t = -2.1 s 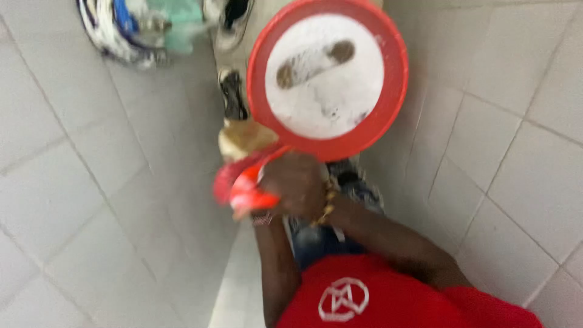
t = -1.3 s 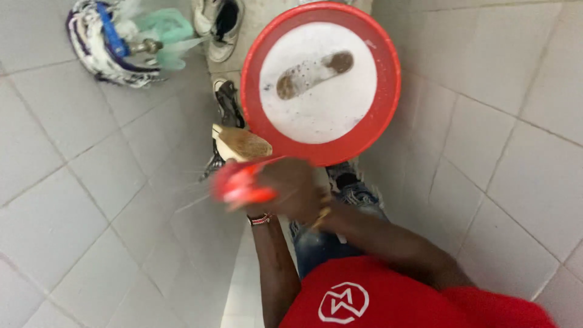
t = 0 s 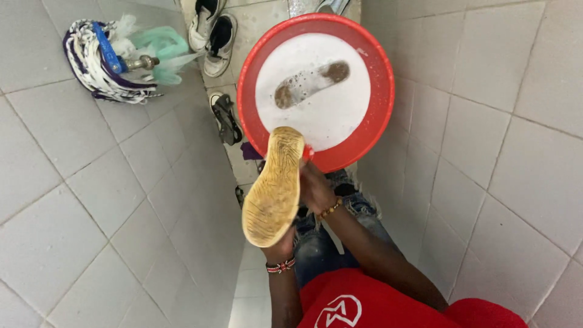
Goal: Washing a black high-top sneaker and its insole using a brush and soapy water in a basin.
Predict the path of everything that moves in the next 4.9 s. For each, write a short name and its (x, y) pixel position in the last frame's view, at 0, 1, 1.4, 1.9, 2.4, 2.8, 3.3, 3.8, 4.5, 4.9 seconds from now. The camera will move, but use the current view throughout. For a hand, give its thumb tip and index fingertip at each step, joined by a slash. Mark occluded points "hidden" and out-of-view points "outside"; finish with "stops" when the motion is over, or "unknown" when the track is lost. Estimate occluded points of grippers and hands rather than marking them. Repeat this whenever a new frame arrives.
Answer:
black high-top sneaker with cream sole: (273, 187) (267, 215) (264, 214) (258, 194) (255, 202) (243, 186) (245, 184) (263, 155) (249, 159) (257, 163)
red scrubbing brush: (307, 153) (290, 182) (274, 185) (250, 236) (240, 206) (242, 219) (270, 217) (246, 181) (340, 111) (330, 109)
left hand: (252, 213)/(263, 194) (230, 193)/(251, 177) (229, 195)/(249, 178) (213, 186)/(226, 170) (224, 193)/(218, 179) (204, 196)/(219, 179) (200, 197)/(206, 176) (214, 178)/(208, 163) (210, 165)/(199, 151) (218, 151)/(244, 140)
right hand: (308, 158)/(294, 150) (272, 205)/(284, 182) (264, 206)/(268, 187) (249, 243)/(250, 223) (244, 220)/(242, 201) (250, 216)/(250, 196) (268, 228)/(264, 206) (251, 196)/(250, 166) (337, 118)/(342, 102) (325, 118)/(334, 109)

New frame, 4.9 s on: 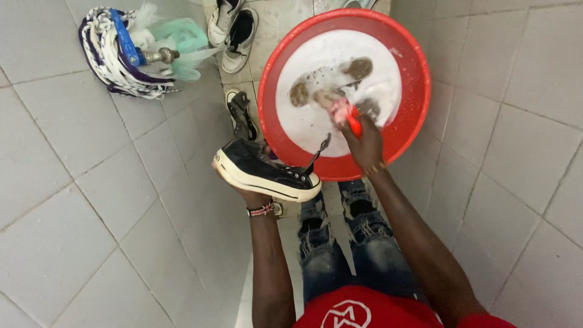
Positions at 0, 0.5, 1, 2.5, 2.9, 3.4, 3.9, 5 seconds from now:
black high-top sneaker with cream sole: (266, 173) (288, 180) (283, 159) (251, 169) (254, 197) (231, 206) (263, 201) (302, 190)
red scrubbing brush: (346, 116) (364, 133) (279, 195) (286, 234) (275, 257) (361, 133) (356, 108) (343, 156)
left hand: (224, 159)/(252, 148) (246, 158)/(267, 145) (250, 175)/(265, 156) (217, 178)/(199, 169) (203, 202)/(201, 183) (212, 193)/(210, 178) (250, 201)/(235, 188) (298, 207)/(272, 155)
right hand: (340, 126)/(350, 115) (369, 125)/(372, 122) (285, 204)/(290, 185) (287, 252)/(284, 233) (283, 271)/(280, 261) (357, 138)/(366, 128) (342, 111)/(347, 115) (318, 173)/(331, 154)

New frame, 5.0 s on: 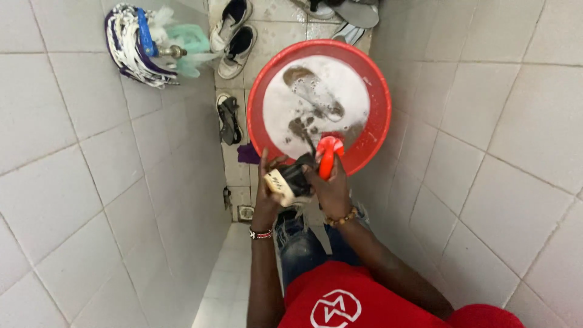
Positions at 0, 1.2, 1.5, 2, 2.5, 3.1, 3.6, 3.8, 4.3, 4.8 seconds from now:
black high-top sneaker with cream sole: (291, 179) (280, 190) (284, 177) (287, 184) (291, 185) (287, 181) (278, 188) (280, 160) (262, 193) (276, 191)
red scrubbing brush: (328, 154) (339, 118) (322, 160) (297, 176) (322, 137) (298, 178) (323, 131) (290, 182) (306, 143) (305, 149)
left hand: (288, 191)/(267, 148) (256, 175)/(252, 160) (268, 162)/(260, 153) (269, 169)/(266, 157) (261, 172)/(256, 158) (259, 163)/(263, 156) (272, 189)/(254, 174) (291, 189)/(264, 167) (271, 216)/(243, 195) (290, 215)/(260, 202)
right hand: (307, 166)/(318, 152) (339, 106)/(341, 101) (319, 163)/(320, 156) (299, 160)/(297, 150) (316, 139)/(322, 133) (297, 163)/(296, 154) (318, 148)/(322, 136) (296, 184)/(295, 164) (299, 159)/(301, 149) (289, 177)/(293, 158)

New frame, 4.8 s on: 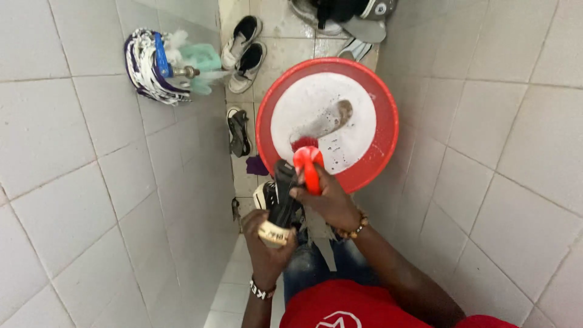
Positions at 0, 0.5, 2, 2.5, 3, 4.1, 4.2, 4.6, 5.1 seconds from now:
black high-top sneaker with cream sole: (280, 205) (289, 191) (293, 191) (273, 215) (271, 224) outside outside outside outside
red scrubbing brush: (308, 163) (272, 240) (335, 189) (333, 189) (268, 262) (270, 267) (258, 273) outside outside
left hand: (293, 229)/(264, 215) (282, 224)/(281, 192) (286, 204)/(278, 194) (254, 233)/(253, 218) (256, 256)/(257, 231) outside/(153, 322) outside outside outside
right hand: (292, 191)/(296, 172) (295, 274)/(284, 263) (331, 198)/(338, 180) (330, 186)/(334, 177) (269, 265)/(264, 235) (256, 279)/(274, 257) (243, 304)/(251, 270) outside outside

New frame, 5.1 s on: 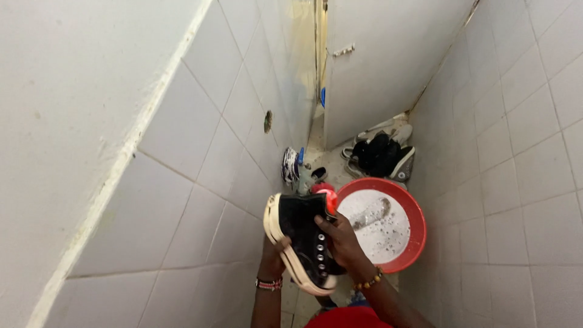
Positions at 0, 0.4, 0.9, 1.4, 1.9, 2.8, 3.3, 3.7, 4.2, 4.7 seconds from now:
black high-top sneaker with cream sole: (301, 239) (282, 245) (277, 255) (279, 255) (261, 237) (310, 233) (328, 239) (356, 243) (341, 235) (344, 231)
red scrubbing brush: (326, 198) (307, 229) (291, 241) (291, 236) (288, 256) (342, 218) (375, 181) (360, 214) (404, 223) (384, 226)
left hand: (295, 234)/(271, 199) (282, 235)/(256, 217) (276, 244)/(255, 221) (272, 244)/(251, 219) (265, 243)/(241, 213) (301, 230)/(282, 206) (320, 229)/(302, 209) (351, 225)/(330, 201) (324, 221)/(320, 201) (317, 206)/(326, 194)
right hand: (319, 219)/(313, 210) (326, 256)/(305, 246) (323, 237)/(311, 252) (318, 222)/(307, 246) (303, 246)/(303, 272) (338, 237)/(332, 239) (370, 190)/(368, 199) (381, 208)/(380, 225) (415, 219)/(404, 238) (381, 254)/(373, 226)

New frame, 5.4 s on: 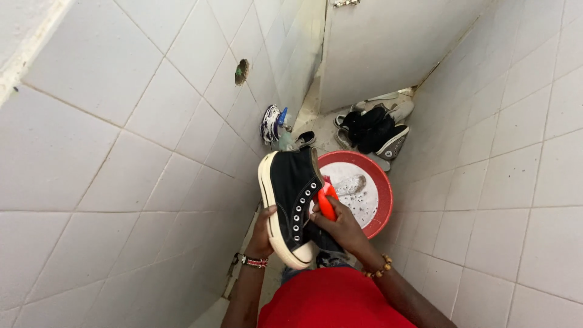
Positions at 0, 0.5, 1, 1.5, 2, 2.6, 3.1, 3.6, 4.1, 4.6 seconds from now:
black high-top sneaker with cream sole: (290, 202) (292, 179) (301, 197) (282, 212) (289, 218) (296, 217) (294, 222) (294, 217) (290, 196) (283, 167)
red scrubbing brush: (326, 199) (316, 196) (331, 200) (352, 197) (331, 212) (341, 188) (335, 190) (343, 201) (341, 199) (287, 197)
left hand: (274, 205)/(294, 198) (283, 199)/(269, 165) (288, 199)/(285, 178) (270, 205)/(289, 204) (269, 208)/(288, 207) (277, 209)/(296, 209) (280, 208)/(296, 215) (276, 205)/(296, 205) (277, 200)/(290, 195) (265, 187)/(267, 169)
right hand: (312, 216)/(316, 212) (302, 216)/(311, 195) (312, 219)/(320, 195) (357, 188)/(350, 196) (322, 226)/(317, 218) (321, 205)/(328, 195) (316, 204)/(312, 199) (319, 218)/(320, 213) (317, 212)/(316, 210) (289, 203)/(291, 203)

